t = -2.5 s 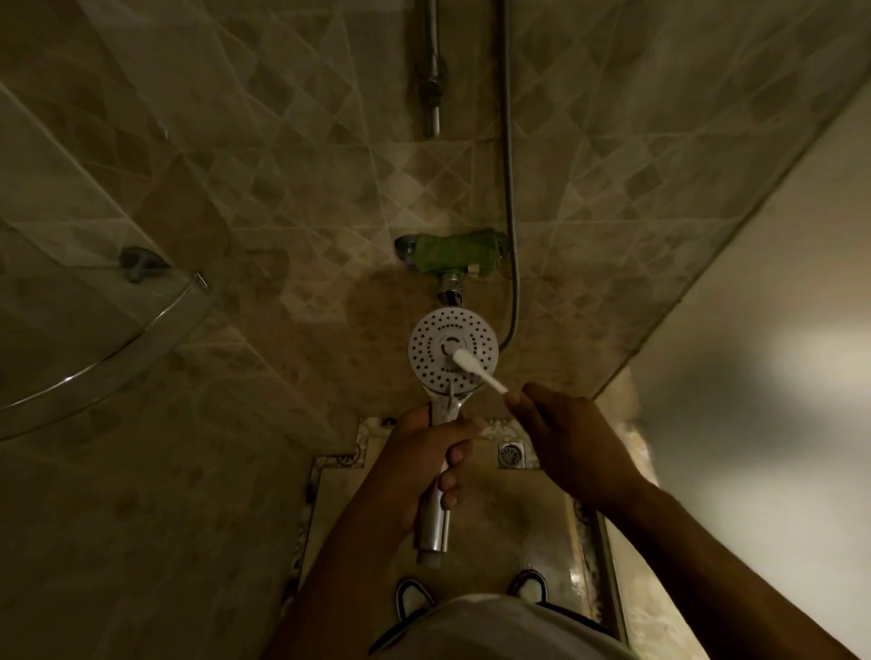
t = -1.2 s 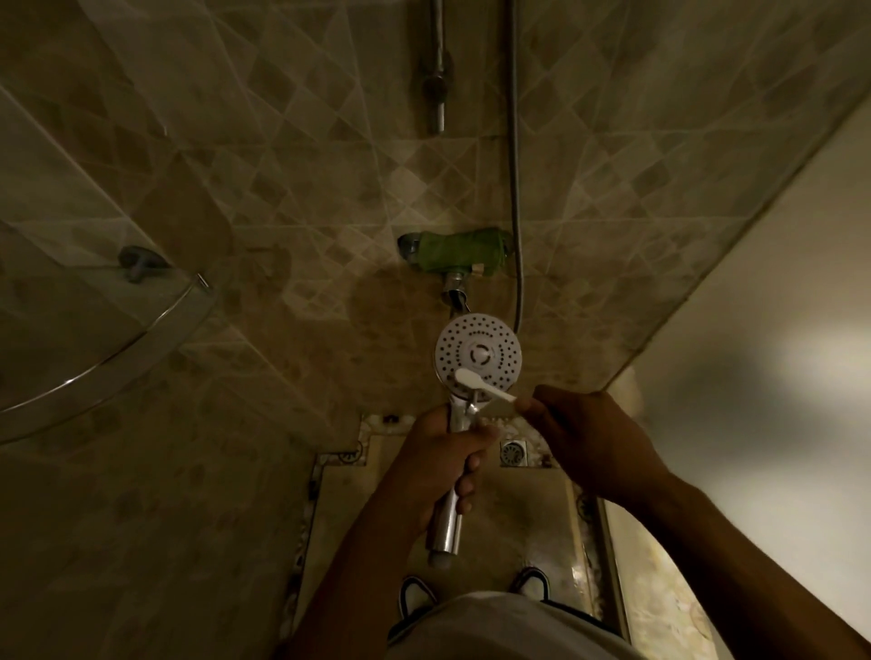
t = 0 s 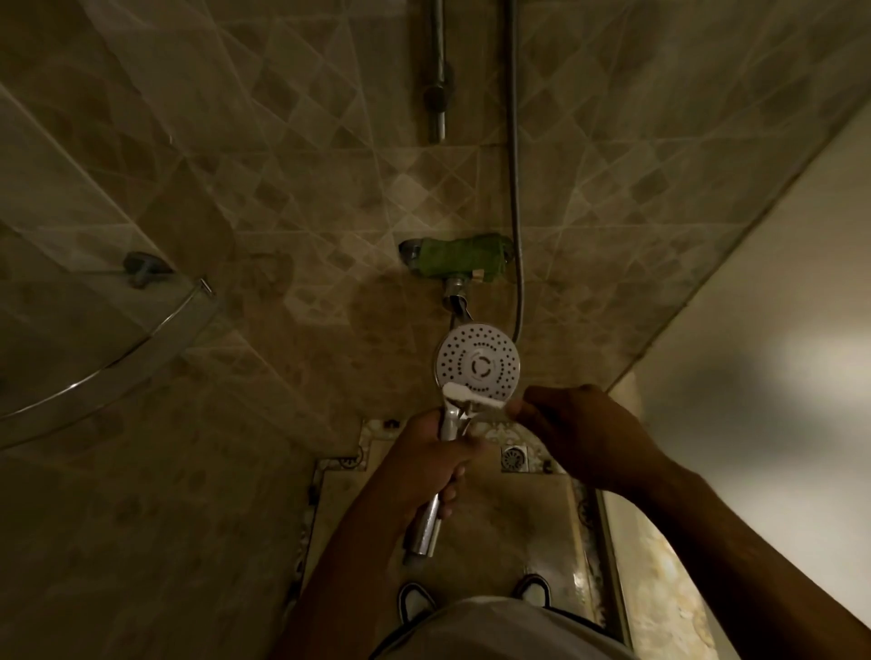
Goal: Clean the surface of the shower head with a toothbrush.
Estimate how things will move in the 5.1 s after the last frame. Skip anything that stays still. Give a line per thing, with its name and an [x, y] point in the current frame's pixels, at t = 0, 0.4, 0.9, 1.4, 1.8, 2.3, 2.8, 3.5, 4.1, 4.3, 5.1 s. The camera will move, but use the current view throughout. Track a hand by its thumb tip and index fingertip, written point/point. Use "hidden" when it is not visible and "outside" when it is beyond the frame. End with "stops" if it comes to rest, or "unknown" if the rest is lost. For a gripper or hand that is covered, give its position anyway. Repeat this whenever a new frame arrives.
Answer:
chrome handheld shower head: [460, 410] [461, 413] [465, 419] [459, 424] [442, 417] [434, 407] [443, 404] [453, 404] stops
white toothbrush: [491, 403] [520, 353] [524, 353] [532, 370] [511, 382] [517, 364] [496, 380] [504, 363] [488, 394] [504, 365] [499, 362]
left hand: [485, 437]/[480, 433] [484, 437]/[477, 435] [488, 446]/[484, 435] [478, 451]/[472, 452] [465, 444]/[465, 441] [462, 434]/[462, 433] [469, 432]/[468, 431] [477, 430]/[477, 432] [486, 437]/[483, 434] [480, 433]/[477, 429] [477, 437]/[472, 434]
right hand: [512, 401]/[518, 425] [526, 363]/[531, 400] [538, 359]/[546, 400] [545, 380]/[554, 424] [528, 389]/[531, 429] [530, 371]/[540, 411] [506, 396]/[519, 434] [518, 370]/[529, 409] [506, 398]/[518, 431] [517, 372]/[535, 407] [513, 367]/[516, 399]

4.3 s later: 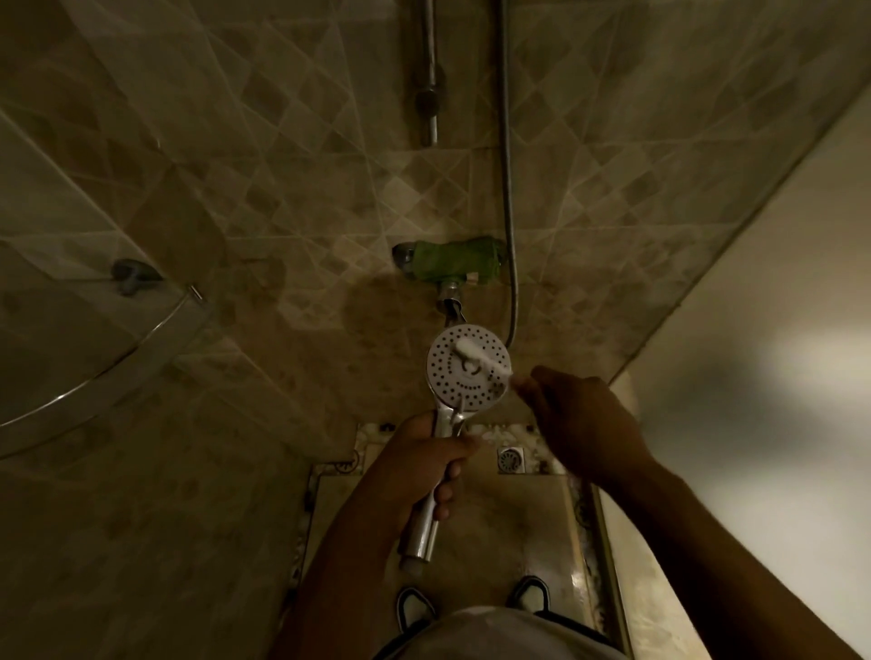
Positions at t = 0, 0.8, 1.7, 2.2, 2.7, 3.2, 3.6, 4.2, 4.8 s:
chrome handheld shower head: [452, 412] [451, 415] [437, 405] [430, 406] [416, 404] [422, 408] [433, 409] [440, 411] [429, 405]
white toothbrush: [499, 369] [494, 366] [488, 404] [487, 386] [484, 383] [494, 358] [492, 353] [470, 356] [454, 390]
left hand: [476, 438]/[473, 434] [473, 442]/[468, 439] [466, 433]/[460, 432] [456, 433]/[458, 436] [450, 426]/[439, 435] [455, 440]/[450, 441] [463, 439]/[454, 439] [468, 436]/[460, 433] [459, 432]/[451, 429]
right hand: [513, 376]/[531, 411] [508, 371]/[512, 404] [507, 406]/[518, 443] [503, 394]/[510, 432] [498, 393]/[504, 430] [506, 365]/[514, 404] [503, 362]/[507, 405] [482, 360]/[481, 391] [470, 397]/[483, 432]

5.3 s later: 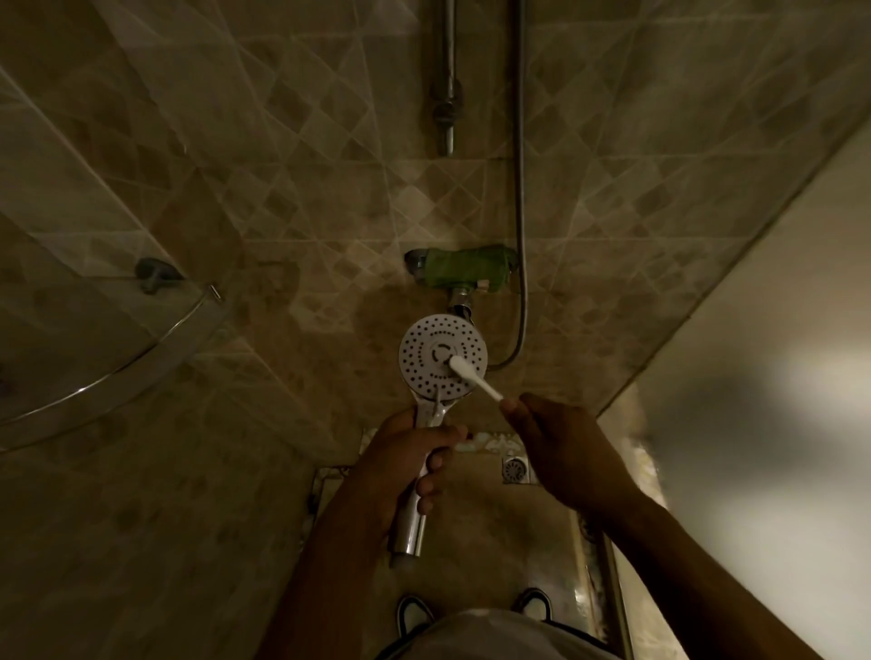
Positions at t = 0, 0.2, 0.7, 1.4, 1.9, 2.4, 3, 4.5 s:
chrome handheld shower head: [434, 401] [439, 401] [432, 395] [446, 404] [438, 412] [440, 426] [439, 419] [449, 424]
white toothbrush: [491, 391] [507, 372] [480, 407] [499, 362] [470, 395] [468, 399] [475, 385] [499, 376]
left hand: [462, 431]/[459, 433] [466, 430]/[462, 430] [467, 420]/[455, 423] [470, 426]/[467, 428] [464, 429]/[459, 443] [459, 441]/[451, 453] [461, 437]/[454, 446] [469, 440]/[467, 448]
right hand: [510, 392]/[519, 432] [514, 387]/[524, 428] [500, 415]/[507, 449] [507, 372]/[519, 408] [486, 392]/[506, 426] [486, 398]/[509, 425] [493, 383]/[500, 406] [513, 380]/[527, 418]

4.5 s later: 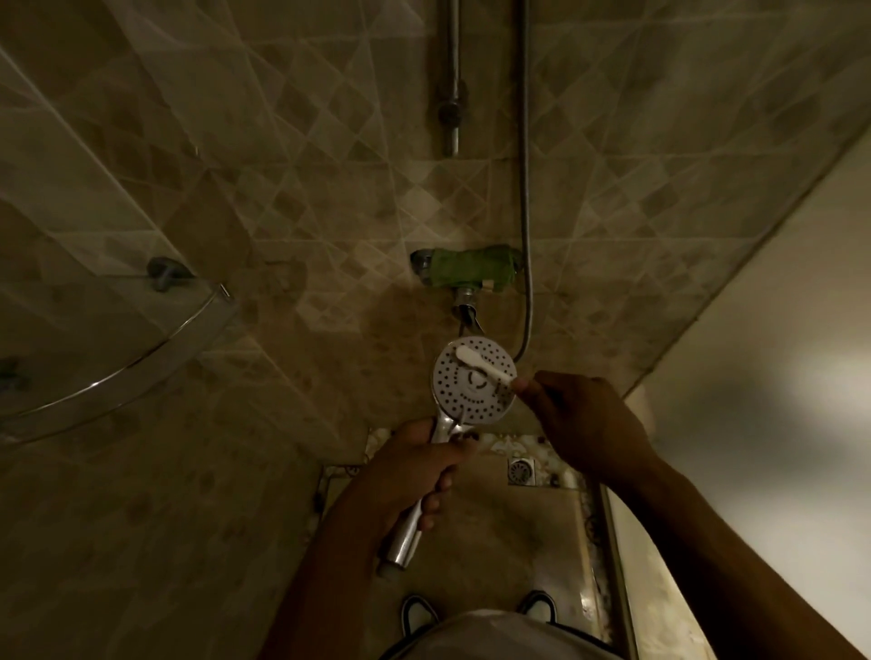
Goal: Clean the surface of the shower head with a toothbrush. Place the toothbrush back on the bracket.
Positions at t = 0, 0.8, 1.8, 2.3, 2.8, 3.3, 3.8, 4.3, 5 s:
chrome handheld shower head: [452, 422] [443, 423] [440, 411] [420, 406] [258, 404] [40, 433] outside [0, 390] [163, 241]
white toothbrush: [501, 374] [524, 381] [515, 377] [484, 391] [388, 347] [218, 303] [140, 350] [147, 354] [152, 335]
left hand: [471, 437]/[469, 446] [456, 446]/[453, 450] [462, 434]/[449, 438] [439, 428]/[440, 434] [290, 414]/[282, 431] [84, 429]/[72, 451] [32, 399]/[21, 424] [51, 384]/[44, 408] [204, 246]/[191, 268]
right hand: [515, 379]/[528, 416] [538, 384]/[560, 432] [529, 383]/[548, 425] [505, 387]/[515, 422] [389, 364]/[383, 368] [189, 314]/[186, 303] [126, 330]/[118, 328] [140, 333]/[129, 324] [264, 202]/[283, 136]

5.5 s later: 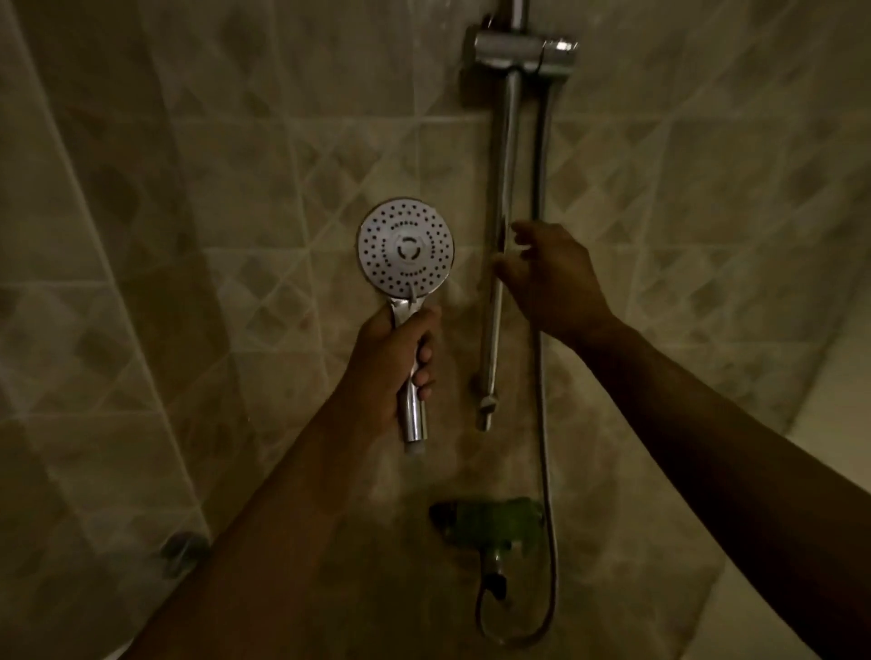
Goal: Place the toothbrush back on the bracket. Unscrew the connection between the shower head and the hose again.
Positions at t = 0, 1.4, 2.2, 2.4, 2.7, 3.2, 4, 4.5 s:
chrome handheld shower head: [406, 302] [442, 111] [434, 378] [444, 458] [442, 548] [437, 615] [440, 646] outside
flexible metal shower hose: [542, 408] [568, 342] [584, 579] outside outside outside outside outside
chrome faucet lever: [497, 588] [497, 588] [497, 588] [497, 588] [497, 588] [503, 598] [501, 608] [501, 608]
left hand: [437, 309]/[428, 324] [477, 127]/[465, 146] [459, 394]/[452, 411] [468, 475]/[459, 488] [463, 554]/[459, 567] [457, 627]/[451, 636] outside outside
right hand: [496, 250]/[518, 219] [590, 101]/[583, 118] [560, 384]/[545, 406] [551, 470]/[536, 496] [551, 567]/[532, 593] [520, 601]/[500, 611] [527, 626]/[509, 640] outside

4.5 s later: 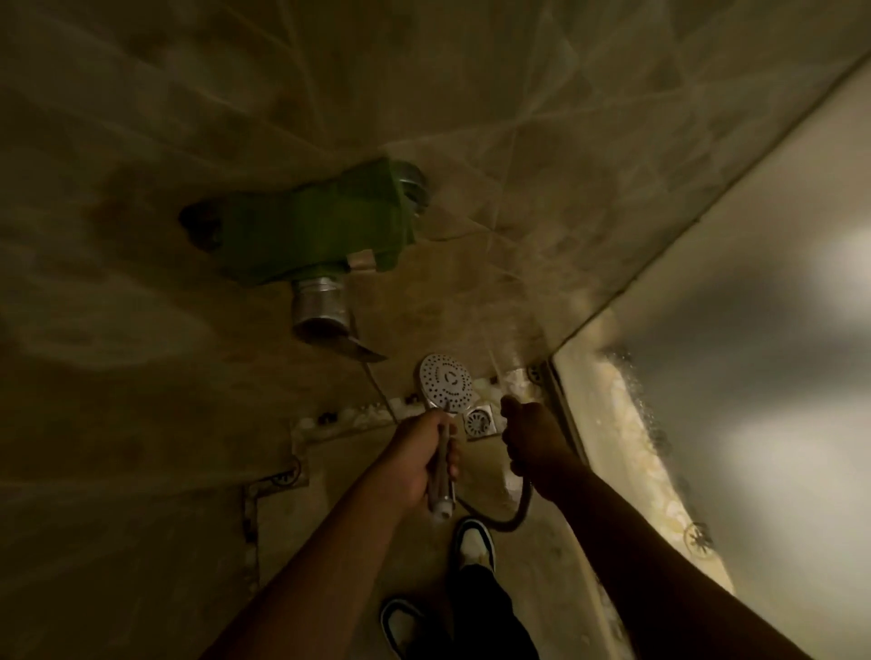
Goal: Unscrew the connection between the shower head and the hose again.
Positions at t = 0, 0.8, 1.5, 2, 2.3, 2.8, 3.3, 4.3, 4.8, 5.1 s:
chrome handheld shower head: [442, 411] [506, 387] [500, 394] [501, 396] [498, 383] [464, 391] [372, 428] [284, 454] [269, 454] [205, 504]
flexible metal shower hose: [498, 527] [524, 474] [527, 464] [536, 450] [531, 453] [498, 446] [426, 499] [372, 519] [405, 541] [295, 467]
left hand: [448, 422]/[457, 434] [515, 391]/[520, 402] [500, 396]/[509, 408] [503, 394]/[510, 407] [505, 384]/[507, 399] [474, 395]/[476, 410] [381, 427]/[389, 446] [301, 449]/[310, 465] [274, 451]/[310, 461] [211, 488]/[252, 501]
right hand: [508, 412]/[496, 424] [532, 394]/[526, 413] [520, 388]/[519, 410] [530, 382]/[531, 406] [533, 381]/[531, 404] [510, 381]/[492, 405] [400, 375]/[404, 429] [374, 356]/[367, 392] [360, 436]/[343, 465] [306, 545]/[312, 541]

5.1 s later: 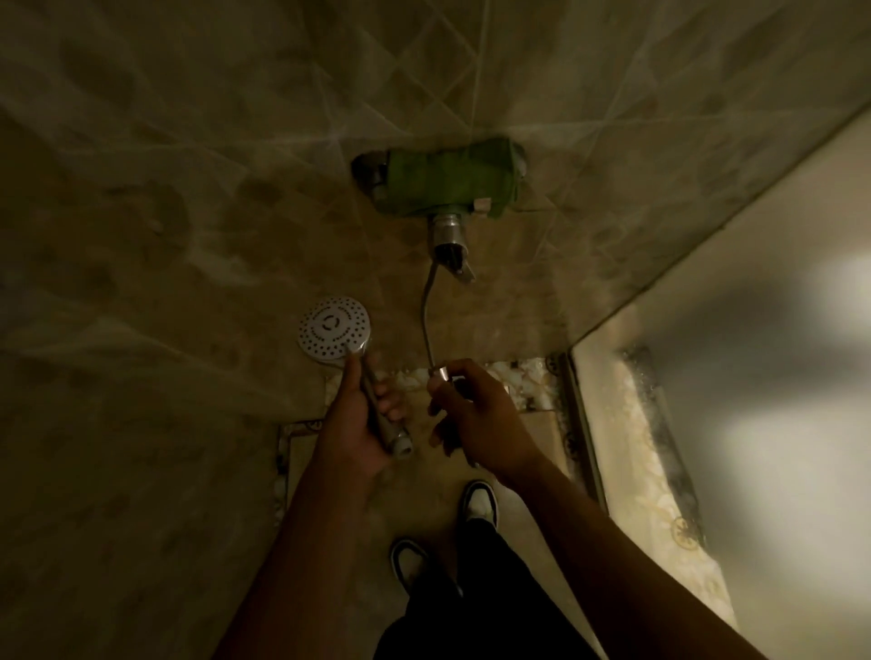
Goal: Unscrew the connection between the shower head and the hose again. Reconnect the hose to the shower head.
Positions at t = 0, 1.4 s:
chrome handheld shower head: [348, 361] [340, 425]
flexible metal shower hose: [426, 333] [521, 467]
left hand: [352, 351]/[379, 364] [402, 391]/[421, 412]
right hand: [431, 382]/[429, 387] [543, 576]/[534, 532]

